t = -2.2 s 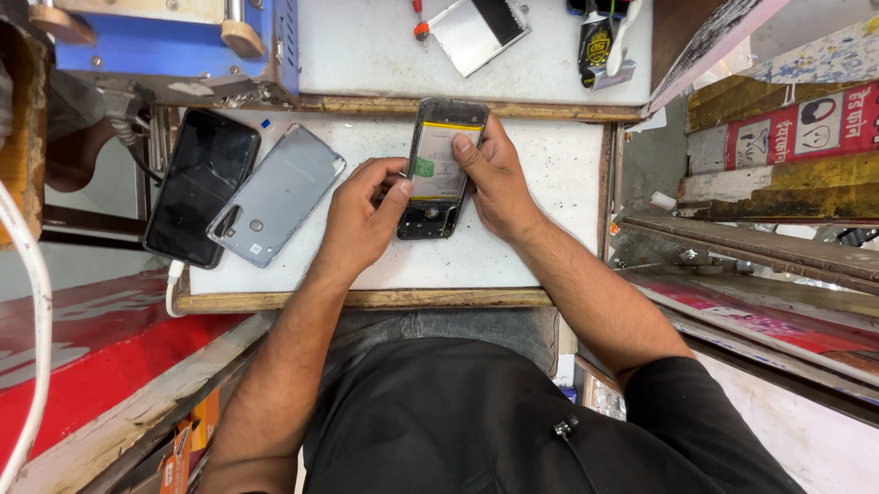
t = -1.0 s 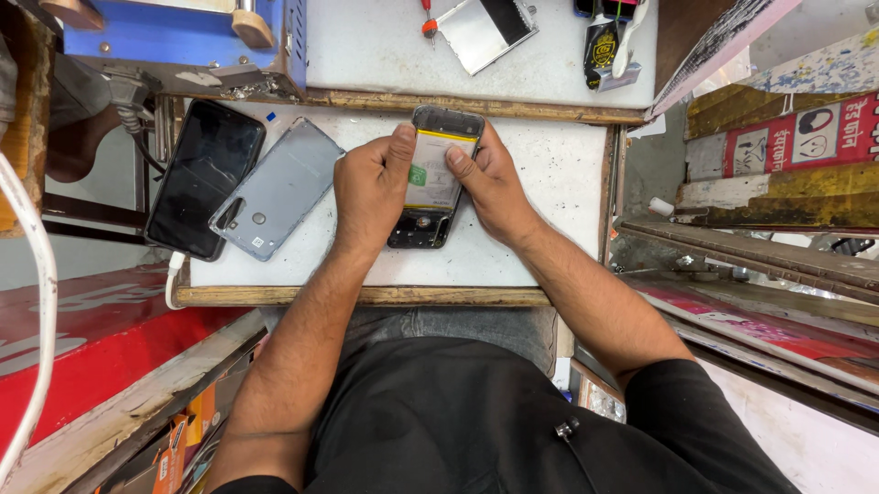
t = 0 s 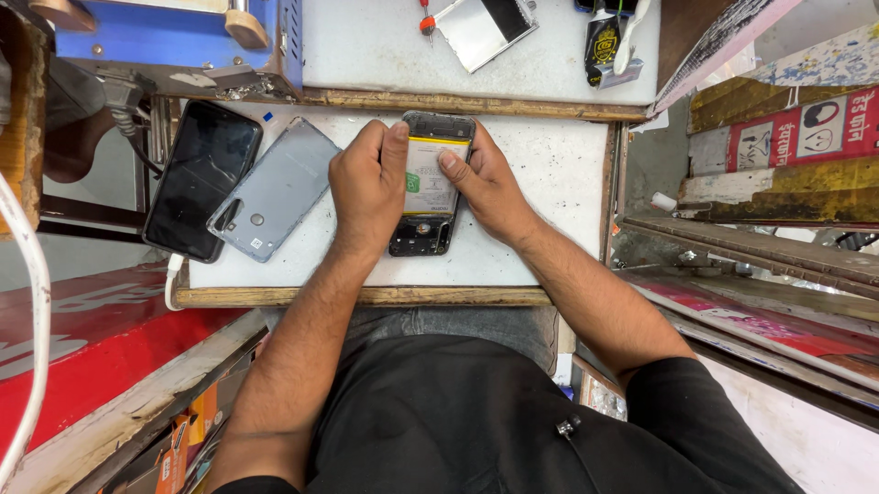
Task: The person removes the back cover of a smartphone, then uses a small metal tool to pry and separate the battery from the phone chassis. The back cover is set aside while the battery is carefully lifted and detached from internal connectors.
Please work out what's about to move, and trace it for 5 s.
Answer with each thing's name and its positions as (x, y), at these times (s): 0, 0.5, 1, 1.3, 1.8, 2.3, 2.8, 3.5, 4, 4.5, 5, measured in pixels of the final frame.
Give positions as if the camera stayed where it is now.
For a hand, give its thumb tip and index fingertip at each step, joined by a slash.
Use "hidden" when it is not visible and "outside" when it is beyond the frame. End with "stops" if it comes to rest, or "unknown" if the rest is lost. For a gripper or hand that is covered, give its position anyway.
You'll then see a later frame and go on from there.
opened smartphone with exposed battery: (431, 184) (436, 183) (435, 196) (436, 199) (460, 207) (459, 210) (460, 213) (457, 198) stops
gray phone back cover: (277, 189) (277, 189) (277, 189) (277, 189) (277, 189) (291, 192) (313, 200) (358, 203) (363, 187) (326, 180) (326, 180)
small metal prying blade: hidden hidden hidden hidden hidden hidden hidden (318, 168) (329, 166) (400, 241) (379, 201)
left hand: (404, 125)/(393, 156) (408, 149)/(412, 142) (386, 143)/(402, 150) (397, 151)/(398, 155) (315, 155)/(310, 137) (340, 226)/(321, 189) (339, 223)/(307, 180) (361, 260)/(338, 203) (325, 180)/(314, 171) (377, 235)/(388, 218) (377, 206)/(377, 194)
right hand: (436, 148)/(429, 121) (444, 147)/(434, 123) (443, 161)/(430, 141) (442, 166)/(432, 141) (440, 188)/(427, 152) (441, 192)/(425, 156) (418, 221)/(401, 171) (423, 242)/(395, 200) (419, 243)/(399, 203) (409, 253)/(397, 175) (418, 260)/(399, 181)

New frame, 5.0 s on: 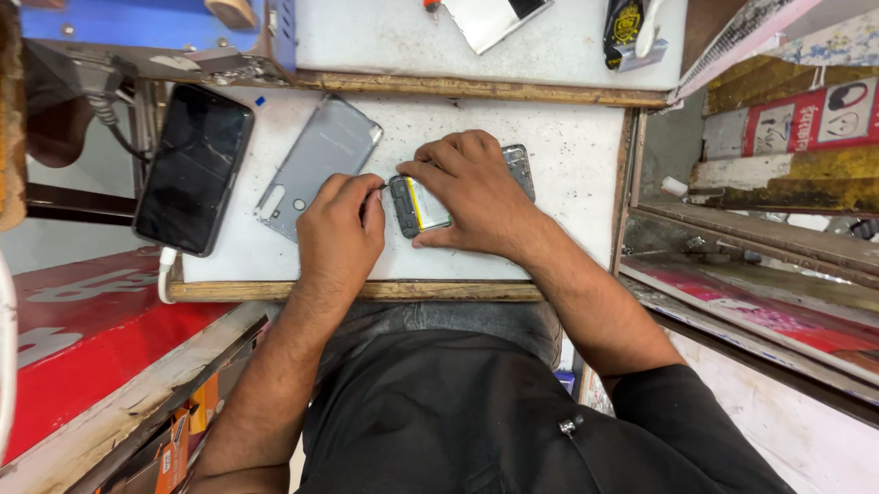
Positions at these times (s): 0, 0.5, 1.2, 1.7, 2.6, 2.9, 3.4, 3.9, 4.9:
opened smartphone with exposed battery: (461, 191) (465, 193) (424, 208) (404, 199) stops
small metal prying blade: (380, 189) (380, 193) (416, 166) hidden hidden hidden hidden hidden hidden
left hand: (378, 194)/(379, 181) (392, 194)/(386, 188) (409, 175)/(412, 157) (430, 159)/(432, 147) (432, 156)/(434, 152) (434, 157)/(436, 150) (435, 158)/(436, 152) (437, 164)/(435, 150) (432, 152)/(427, 146)
right hand: (421, 250)/(401, 169) (413, 245)/(401, 152) (451, 172)/(469, 134) (473, 163)/(465, 127) (466, 215)/(450, 141) stops

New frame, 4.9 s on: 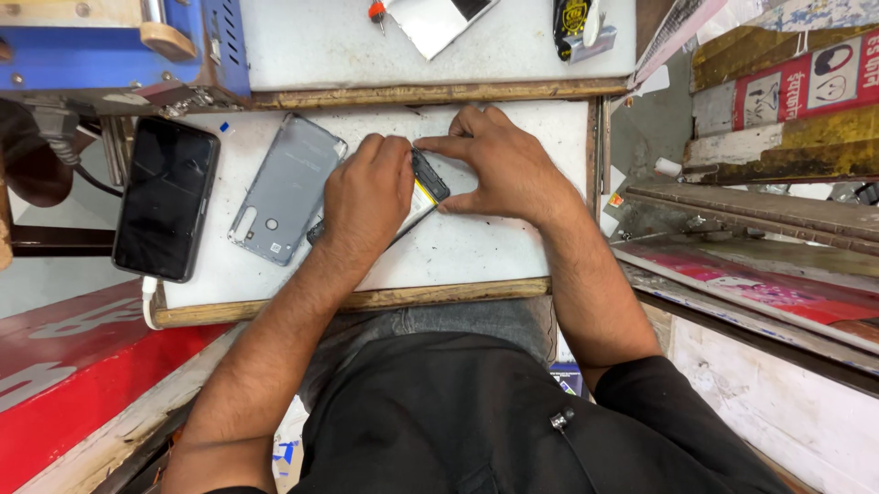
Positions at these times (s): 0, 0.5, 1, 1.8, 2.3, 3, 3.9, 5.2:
left hand: (406, 158)/(401, 152) (415, 170)/(409, 172) (416, 172)/(410, 172) (420, 173)/(417, 175) (429, 190)/(425, 194) (422, 181)/(419, 184) stops

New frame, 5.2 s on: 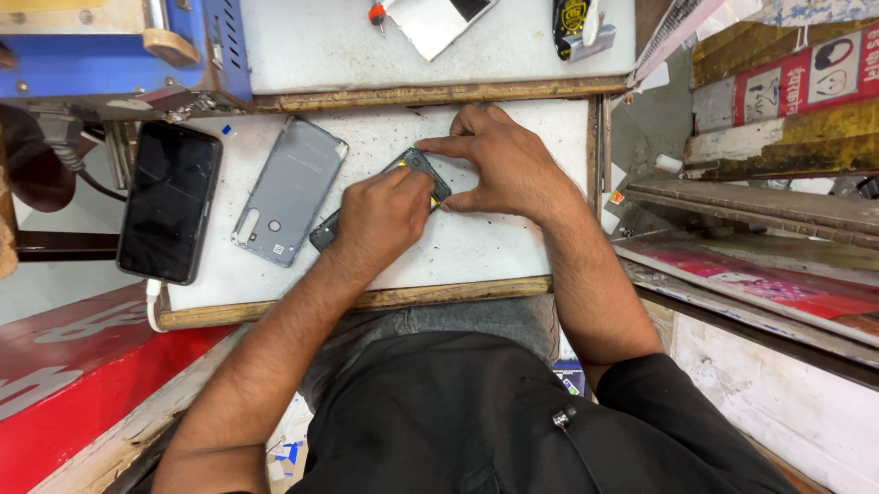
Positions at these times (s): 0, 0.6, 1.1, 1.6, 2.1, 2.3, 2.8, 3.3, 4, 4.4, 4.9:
opened smartphone with exposed battery: (382, 206) (381, 206) (382, 205) (383, 203) (386, 206) (387, 203) (392, 200) (391, 191) (390, 197) (418, 205) (424, 204)
left hand: (423, 182)/(421, 182) (430, 191)/(428, 195) (438, 196)/(434, 198) (438, 197)/(436, 199) (389, 194)/(386, 187) (405, 223)/(405, 211) (411, 193)/(403, 186) (401, 176)/(389, 171) (379, 161)/(373, 161) (401, 169)/(392, 173) (411, 176)/(402, 179)
right hand: (452, 213)/(422, 146) (455, 211)/(423, 146) (462, 206)/(422, 145) (463, 205)/(422, 144) (458, 200)/(435, 153) (454, 214)/(442, 157) (432, 171)/(435, 172) (433, 161)/(425, 155) (433, 176)/(401, 128) (437, 129)/(411, 130) (437, 132)/(412, 133)

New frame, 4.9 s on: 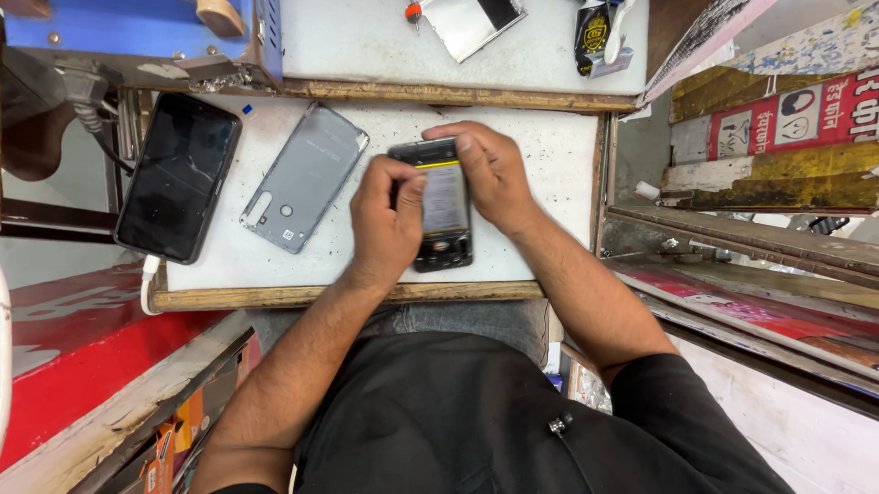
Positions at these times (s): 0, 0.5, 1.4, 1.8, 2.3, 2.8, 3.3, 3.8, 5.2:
opened smartphone with exposed battery: (431, 204) (420, 210) (430, 214) (423, 207) (430, 197) (440, 199) (458, 184) (421, 167) (417, 181)
left hand: (420, 175)/(410, 178) (417, 179)/(406, 181) (425, 182)/(415, 184) (412, 176)/(404, 177) (366, 164)/(368, 160) (354, 163)/(353, 152) (392, 178)/(372, 183) (381, 148)/(381, 124) (377, 158)/(385, 144)
right hand: (453, 134)/(425, 134) (451, 153)/(423, 142) (456, 147)/(459, 142) (521, 95)/(514, 108) (459, 131)/(442, 154) (457, 133)/(447, 149) (489, 105)/(468, 126) (449, 167)/(455, 75) (454, 163)/(439, 104)

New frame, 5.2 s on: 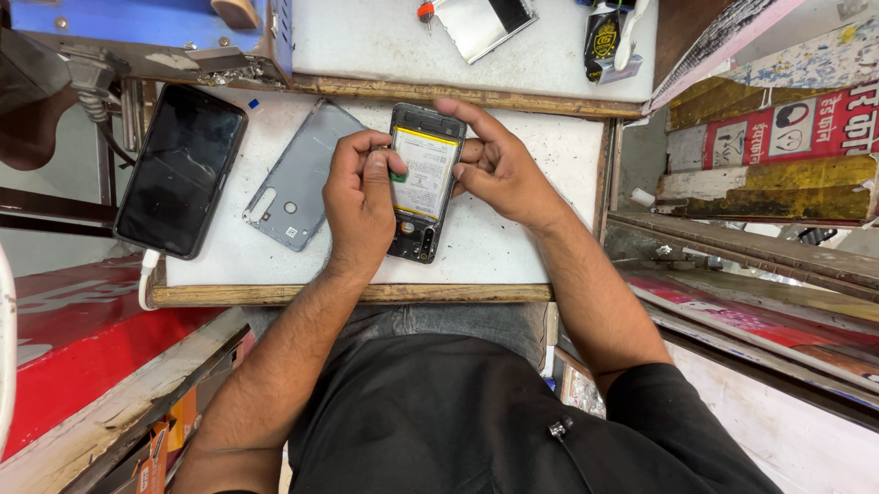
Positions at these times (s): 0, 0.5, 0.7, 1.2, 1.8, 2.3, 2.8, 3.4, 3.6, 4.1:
left hand: (381, 157)/(389, 143) (380, 158)/(388, 145) (385, 160)/(392, 148) (378, 159)/(386, 145) (381, 159)/(389, 147) (375, 157)/(383, 143) (370, 157)/(377, 141) (381, 159)/(388, 147) (399, 171)/(402, 159) (424, 170)/(422, 151)
right hand: (458, 164)/(445, 105) (460, 156)/(443, 109) (466, 145)/(446, 110) (460, 164)/(445, 109) (463, 160)/(445, 105) (457, 177)/(448, 94) (451, 165)/(450, 96) (457, 151)/(454, 89) (464, 179)/(468, 85) (457, 193)/(426, 124)

